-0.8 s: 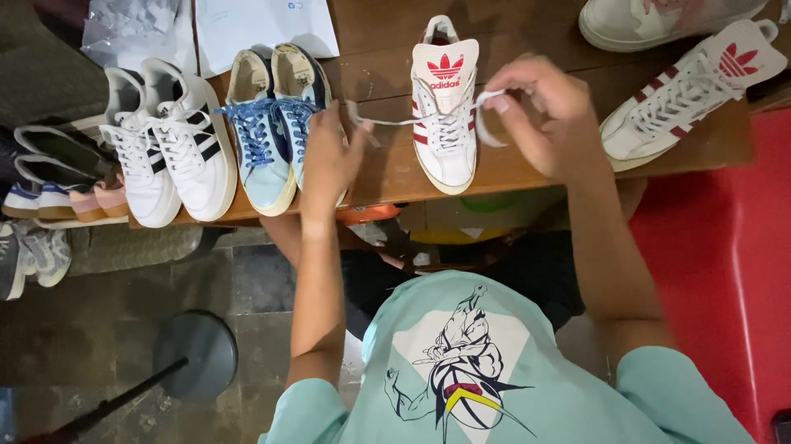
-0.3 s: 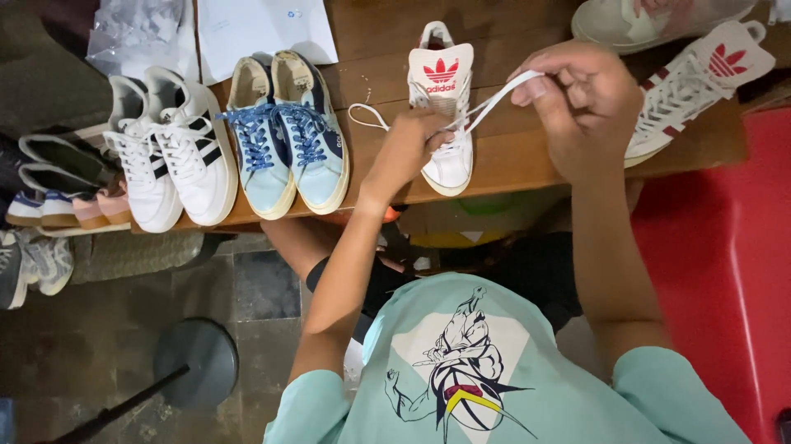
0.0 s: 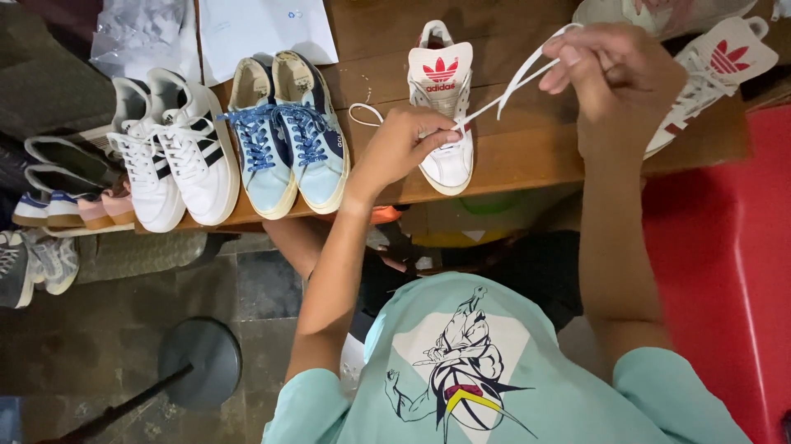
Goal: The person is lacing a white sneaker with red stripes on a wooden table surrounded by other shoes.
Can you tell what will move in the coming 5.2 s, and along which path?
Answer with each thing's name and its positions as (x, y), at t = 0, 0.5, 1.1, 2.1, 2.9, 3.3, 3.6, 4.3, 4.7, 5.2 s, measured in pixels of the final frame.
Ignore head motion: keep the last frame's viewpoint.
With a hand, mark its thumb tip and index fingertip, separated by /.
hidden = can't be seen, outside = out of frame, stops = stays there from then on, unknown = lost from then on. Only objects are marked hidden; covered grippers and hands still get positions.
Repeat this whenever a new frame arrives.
white shoelace: (492, 104) (484, 97) (449, 122) (446, 139) (457, 126) (456, 127) (457, 130) (406, 119) (356, 124) (353, 131)
left hand: (460, 136)/(454, 142) (444, 133)/(449, 145) (391, 155)/(400, 165) (430, 136)/(435, 126) (451, 114)/(458, 112) (450, 114)/(452, 112) (446, 112)/(449, 114) (316, 120)/(325, 124) (221, 146)/(225, 140) (201, 158)/(206, 155)
right hand: (571, 38)/(568, 40) (518, 75)/(513, 67) (515, 93)/(511, 87) (468, 112)/(468, 104) (464, 114)/(464, 109) (465, 113)/(464, 116) (472, 119)/(474, 115) (470, 118)/(469, 113) (469, 120)/(467, 113) (459, 117)/(455, 106)

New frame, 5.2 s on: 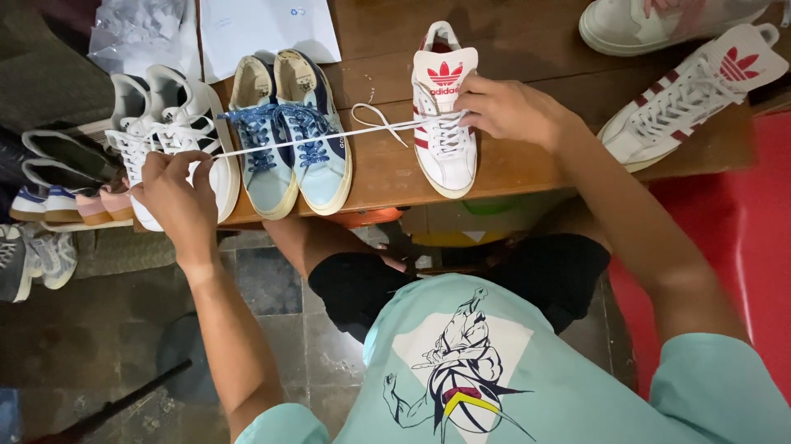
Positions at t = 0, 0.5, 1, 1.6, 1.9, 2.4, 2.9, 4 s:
white shoelace: (356, 133) (356, 133) (355, 136) (355, 135) (356, 134) (336, 113) (343, 99) (349, 106)
left hand: (202, 160)/(207, 156) (200, 162)/(204, 159) (202, 166)/(206, 163) (204, 167)/(207, 164) (206, 164)/(206, 162) (190, 112)/(188, 111) (211, 84)/(213, 83) (222, 97)/(221, 94)
right hand: (464, 121)/(460, 110) (464, 112)/(465, 114) (475, 108)/(473, 111) (464, 118)/(457, 111) (449, 66)/(461, 14) (455, 60)/(453, 59) stops

